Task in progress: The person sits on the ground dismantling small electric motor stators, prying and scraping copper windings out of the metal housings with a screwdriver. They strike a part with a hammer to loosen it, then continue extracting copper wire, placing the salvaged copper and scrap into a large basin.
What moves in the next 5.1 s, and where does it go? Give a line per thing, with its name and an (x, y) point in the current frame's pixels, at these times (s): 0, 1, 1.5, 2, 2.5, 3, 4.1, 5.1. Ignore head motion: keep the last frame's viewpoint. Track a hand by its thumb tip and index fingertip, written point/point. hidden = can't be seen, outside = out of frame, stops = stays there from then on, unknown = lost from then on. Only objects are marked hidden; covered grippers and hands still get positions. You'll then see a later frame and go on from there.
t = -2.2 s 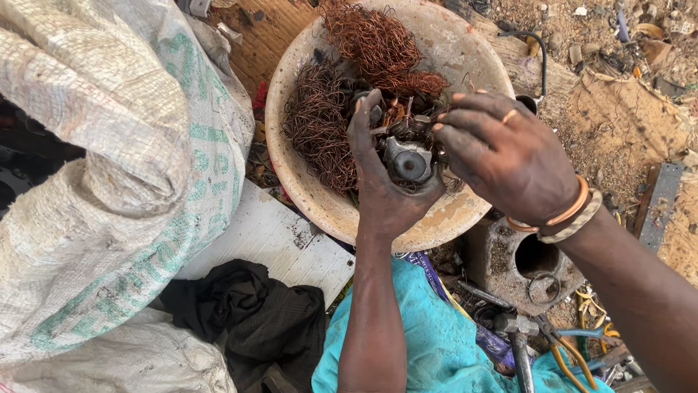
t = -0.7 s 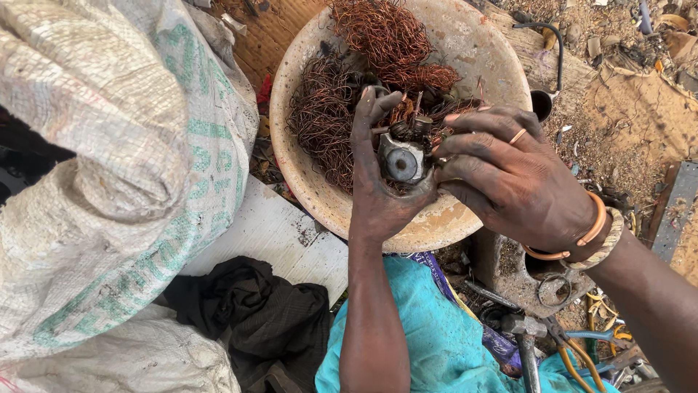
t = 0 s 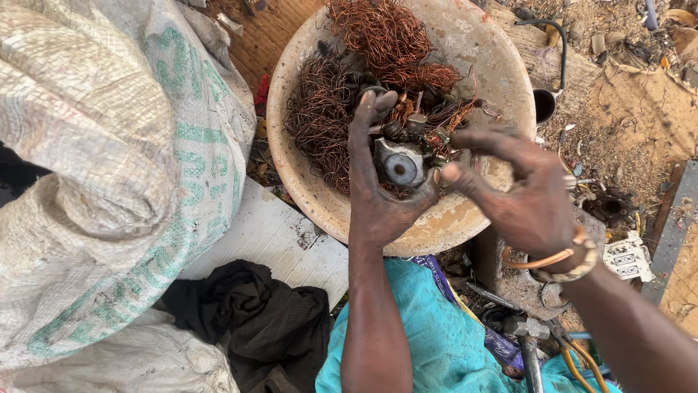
left hand: (453, 185)/(368, 108) (455, 180)/(382, 108) (447, 174)/(378, 106) (431, 180)/(349, 105) (431, 184)/(355, 102) (447, 183)/(378, 109) (452, 176)/(388, 109) (432, 177)/(355, 105)
right hand: (445, 175)/(456, 140) (449, 155)/(466, 132) (452, 164)/(448, 154) (450, 162)/(443, 130) (460, 161)/(449, 139) (462, 163)/(474, 139) (445, 169)/(455, 147) (470, 157)/(472, 131)

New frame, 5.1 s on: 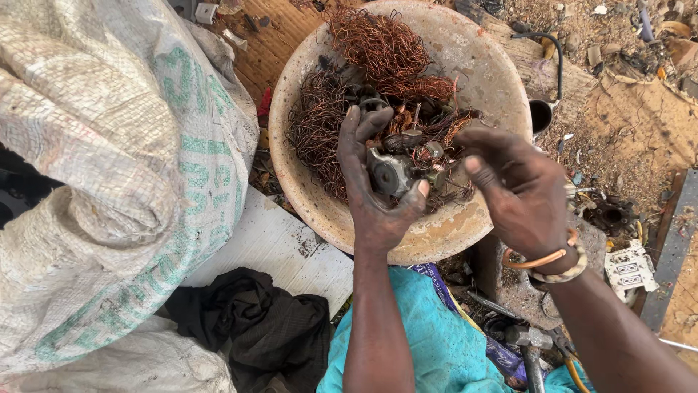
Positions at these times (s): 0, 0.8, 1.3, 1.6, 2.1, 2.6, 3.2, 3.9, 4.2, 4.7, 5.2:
small grey metal motor stator: (404, 168) (408, 180) (405, 177) (400, 174) (407, 181) (416, 188) (409, 184) (416, 189) (423, 188) (384, 173) (326, 149)
left hand: (430, 185)/(354, 116) (446, 183)/(376, 128) (450, 182)/(365, 127) (431, 183)/(363, 125) (414, 194)/(357, 114) (398, 184)/(390, 108) (391, 184)/(373, 113) (423, 197)/(381, 118) (440, 192)/(403, 130) (378, 183)/(343, 137) (308, 168)/(310, 125)
right hand: (468, 166)/(469, 141) (442, 184)/(434, 171) (448, 174)/(454, 165) (490, 150)/(488, 149) (447, 180)/(454, 141) (443, 187)/(452, 171) (452, 185)/(467, 167) (471, 172)/(463, 168) (477, 163)/(466, 162) (543, 253)/(564, 231) outside

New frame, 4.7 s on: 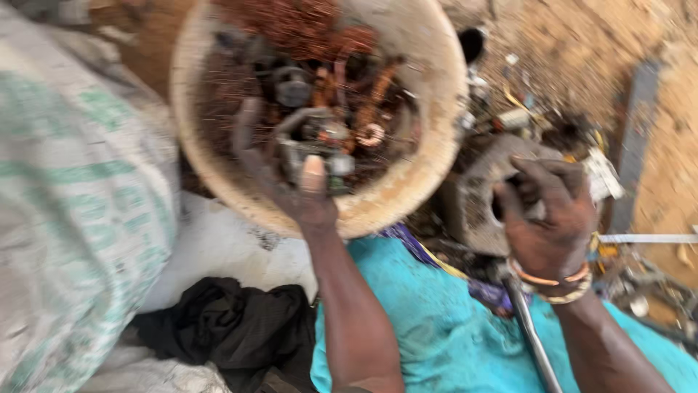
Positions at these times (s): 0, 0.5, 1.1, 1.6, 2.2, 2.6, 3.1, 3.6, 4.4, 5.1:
small grey metal motor stator: (314, 147) (259, 133) (234, 150) (324, 127) (332, 129) (356, 126) (324, 124) (350, 127) (343, 137) (352, 140)
yellow-shafted screwdriver with green handle: hidden hidden hidden hidden hidden (552, 168) (453, 158) (450, 160) (482, 221) (501, 217)
left hand: (310, 160)/(260, 119) (242, 159)/(236, 111) (222, 160)/(201, 133) (324, 125)/(286, 103) (315, 134)/(308, 101) (319, 138)/(319, 100) (290, 134)/(306, 100) (309, 115)/(337, 104) (300, 121)/(322, 101) (309, 115)/(341, 101)
right hand: (502, 188)/(517, 162) (667, 297)/(678, 292) (550, 263)/(554, 253) (535, 224)/(541, 220) (541, 218)/(549, 198) (528, 196)/(536, 165) (460, 195)/(464, 164) (455, 188)/(457, 158) (502, 255)/(505, 226) (532, 248)/(514, 224)

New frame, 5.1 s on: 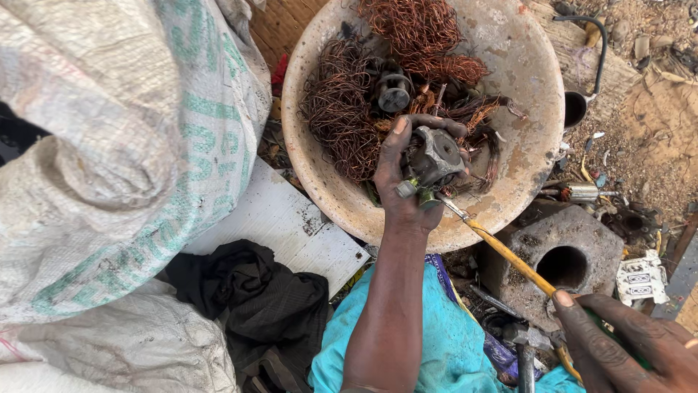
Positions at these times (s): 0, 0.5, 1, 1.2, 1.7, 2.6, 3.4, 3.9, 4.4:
small grey metal motor stator: (430, 163) (414, 161) (406, 164) (414, 165) (403, 147) (406, 154) (408, 157) (394, 148) (404, 167)
yellow-shafted screwdriver with green handle: (543, 285) (499, 283) (489, 280) (502, 264) (510, 258) (528, 245) (507, 224) (517, 233) (529, 197)
left hand: (398, 125)/(432, 122) (385, 134)/(413, 123) (374, 137)/(404, 124) (386, 132)/(418, 123) (358, 124)/(397, 106) (366, 125)/(392, 115) (368, 130)/(388, 115) (346, 131)/(373, 116) (363, 128)/(410, 121)
right hand: (566, 327)/(557, 297) (531, 368)/(523, 303) (516, 360)/(507, 307) (528, 314)/(514, 279) (538, 313)/(536, 279) (600, 299)/(551, 270) (576, 293)/(511, 239) (571, 280)/(549, 233) (484, 213)/(482, 215)

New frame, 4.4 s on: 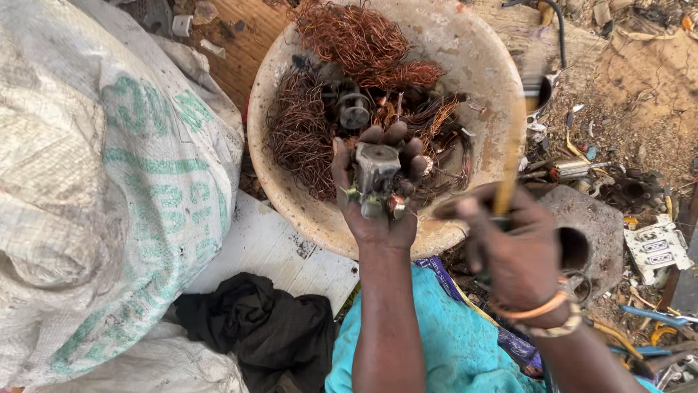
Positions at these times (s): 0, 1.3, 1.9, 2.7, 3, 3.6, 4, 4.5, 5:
small grey metal motor stator: (377, 177) (405, 202) (385, 165) (381, 174) (377, 179) (399, 194) (386, 177) (388, 176) (404, 177)
yellow-shafted screwdriver with green handle: (506, 186) (449, 191) (441, 262) (466, 199) (444, 217) (460, 220) (475, 221) (459, 193) (461, 149)
left hand: (331, 147)/(374, 133) (372, 173)/(407, 175) (338, 146)/(361, 131) (333, 150)/(366, 137) (340, 149)/(368, 144) (368, 150)/(402, 158) (362, 143)/(384, 142) (361, 140)/(389, 139) (378, 139)/(412, 141)
right hand: (464, 208)/(464, 211) (447, 239)/(443, 222) (467, 256)/(453, 241) (442, 233)/(434, 199) (445, 246)/(431, 237) (488, 217)/(471, 198) (454, 240)/(440, 234) (447, 223)/(444, 186) (453, 154)/(465, 137)

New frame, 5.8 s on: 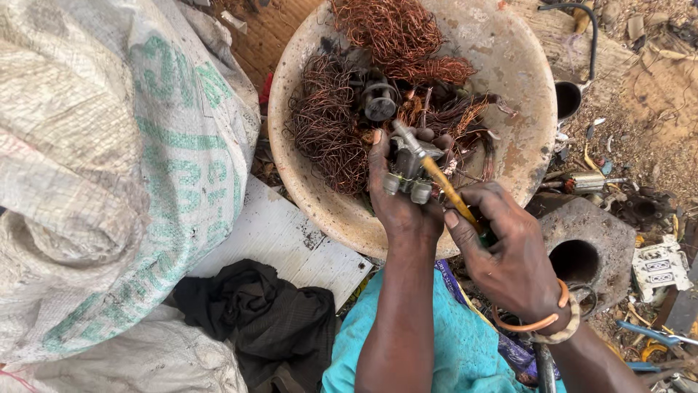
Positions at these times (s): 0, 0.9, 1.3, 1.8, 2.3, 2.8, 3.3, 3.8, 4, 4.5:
small grey metal motor stator: (412, 171) (405, 161) (403, 161) (405, 165) (404, 149) (410, 147) (424, 154) (405, 151) (410, 141) (416, 140)
yellow-shafted screwdriver with green handle: (450, 194) (476, 245) (461, 255) (483, 246) (507, 246) (505, 223) (516, 201) (525, 218) (496, 249) (511, 200)
left hand: (375, 140)/(409, 130) (361, 139)/(385, 130) (358, 145)/(381, 131) (365, 141)/(388, 131) (364, 138)/(390, 125) (368, 135)/(401, 126) (388, 131)/(407, 119) (367, 134)/(401, 121) stops
right hand: (449, 217)/(453, 197) (486, 281)/(487, 246) (466, 295)/(467, 259) (503, 286)/(491, 240) (535, 285)/(522, 245) (551, 259)/(518, 217) (566, 258)/(524, 192) (556, 257)/(541, 225) (513, 272)/(514, 239) (543, 232)/(525, 198)

